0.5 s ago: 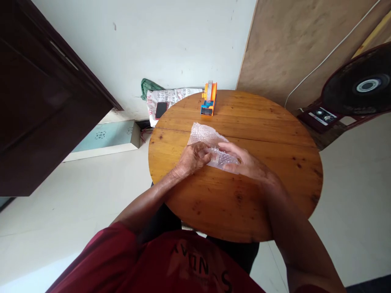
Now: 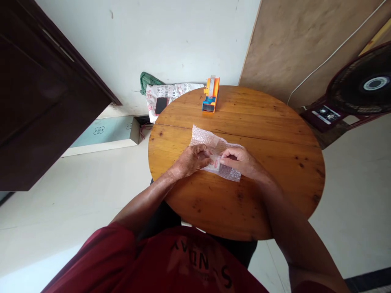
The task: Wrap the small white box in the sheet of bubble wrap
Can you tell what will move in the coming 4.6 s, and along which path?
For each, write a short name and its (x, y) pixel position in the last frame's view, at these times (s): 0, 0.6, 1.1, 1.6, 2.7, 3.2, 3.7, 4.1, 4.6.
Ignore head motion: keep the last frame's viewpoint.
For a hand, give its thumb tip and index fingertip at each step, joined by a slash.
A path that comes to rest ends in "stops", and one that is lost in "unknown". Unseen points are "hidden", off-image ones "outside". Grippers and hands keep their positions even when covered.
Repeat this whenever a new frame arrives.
sheet of bubble wrap: (215, 155) (216, 155) (214, 153) (208, 155) (211, 155) (219, 150) (221, 151) (225, 154) (226, 158)
left hand: (214, 161)/(208, 159) (210, 159)/(210, 155) (210, 159)/(212, 157) (195, 161)/(186, 163) unknown
right hand: (220, 160)/(224, 163) (225, 162)/(228, 162) (213, 162)/(213, 166) (214, 163)/(213, 166) (214, 163)/(212, 165) (213, 164)/(211, 164) (215, 165)/(216, 164) (219, 167)/(221, 162) (227, 167)/(223, 159)

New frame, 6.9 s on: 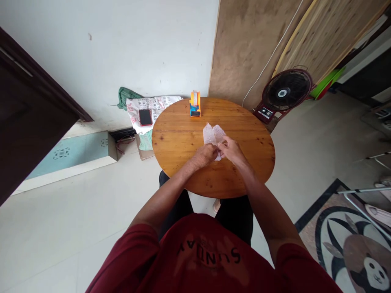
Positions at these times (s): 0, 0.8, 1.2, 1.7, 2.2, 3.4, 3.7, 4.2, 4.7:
left hand: (216, 154)/(217, 155) (217, 152)/(216, 143) (214, 155)/(216, 144) (219, 154)/(214, 140) (214, 156)/(215, 146) (215, 154)/(217, 146) (215, 156)/(218, 151) stops
right hand: (218, 144)/(220, 136) (220, 153)/(217, 133) (219, 155)/(214, 137) (221, 152)/(216, 135) (229, 144)/(224, 133) (214, 141)/(214, 144) (213, 142)/(209, 140) (213, 141)/(209, 140) (213, 136)/(215, 129)

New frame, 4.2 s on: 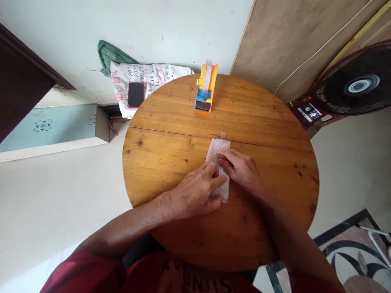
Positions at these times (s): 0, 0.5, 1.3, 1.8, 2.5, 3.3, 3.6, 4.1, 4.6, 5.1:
sheet of bubble wrap: (219, 164) (220, 164) (221, 162) (223, 172) (216, 190) (215, 191) (215, 191) (222, 173) (221, 170) (221, 175)
left hand: (219, 196)/(224, 186) (219, 196)/(223, 188) (218, 195)/(225, 183) (218, 195)/(224, 181) (216, 193)/(206, 165) (207, 196)/(214, 187) (207, 195)/(216, 187) (223, 172)/(219, 168) (222, 158)/(216, 149) (223, 163)/(216, 169)
right hand: (221, 160)/(216, 155) (223, 150)/(229, 138) (224, 149)/(232, 149) (230, 168)/(237, 165) (228, 202)/(233, 206) (223, 202)/(213, 204) (223, 199)/(214, 202) (228, 182)/(230, 172) (227, 172)/(230, 149) (228, 176)/(229, 149)

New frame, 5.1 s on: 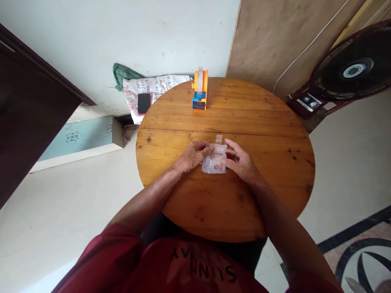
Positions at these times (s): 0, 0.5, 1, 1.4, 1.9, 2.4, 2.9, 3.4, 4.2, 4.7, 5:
right hand: (221, 160)/(223, 139) (222, 156)/(222, 142) (224, 156)/(223, 143) (225, 158)/(224, 145) (225, 158)/(222, 146) (225, 158)/(222, 148) (225, 158)/(223, 147) (226, 155)/(221, 154) (224, 160)/(219, 157) (226, 164)/(222, 157) (220, 170)/(223, 144)

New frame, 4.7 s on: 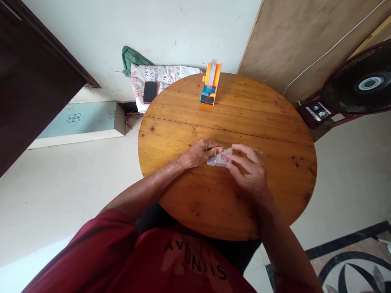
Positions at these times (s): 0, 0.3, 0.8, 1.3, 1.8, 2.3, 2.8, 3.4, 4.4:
sheet of bubble wrap: (221, 159) (221, 159) (225, 154) stops
left hand: (227, 150)/(221, 158) (227, 150)/(223, 157) (225, 151)/(223, 146) (226, 159)/(227, 146) (227, 159)/(225, 149) (226, 159)/(227, 147) (227, 159)/(227, 148) (225, 161)/(228, 143) (223, 164)/(231, 143)
right hand: (229, 162)/(226, 155) (221, 168)/(228, 143) (224, 160)/(230, 145) (226, 159)/(231, 144) (230, 160)/(235, 140) (230, 159)/(228, 149) (228, 162)/(232, 142) (231, 162)/(231, 150) (226, 165)/(231, 147)

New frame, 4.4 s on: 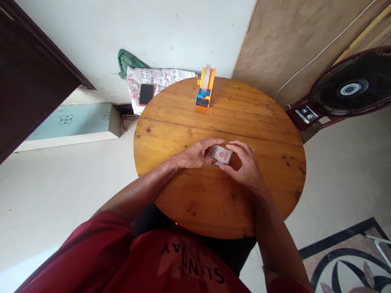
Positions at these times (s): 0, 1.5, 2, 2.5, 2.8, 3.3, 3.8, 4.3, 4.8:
left hand: (217, 163)/(225, 143) (218, 166)/(226, 155) (218, 166)/(226, 155) (218, 165)/(226, 154) (218, 165)/(227, 153) (217, 167)/(227, 152) (217, 166)/(225, 153) (207, 145)/(211, 140) (217, 166)/(223, 146)
right hand: (221, 164)/(225, 147) (231, 155)/(227, 156) (229, 158)/(226, 161) (232, 158)/(223, 156) (233, 157)/(223, 155) (226, 171)/(228, 145) (225, 165)/(225, 145) (228, 164)/(230, 143) (223, 167)/(224, 144)

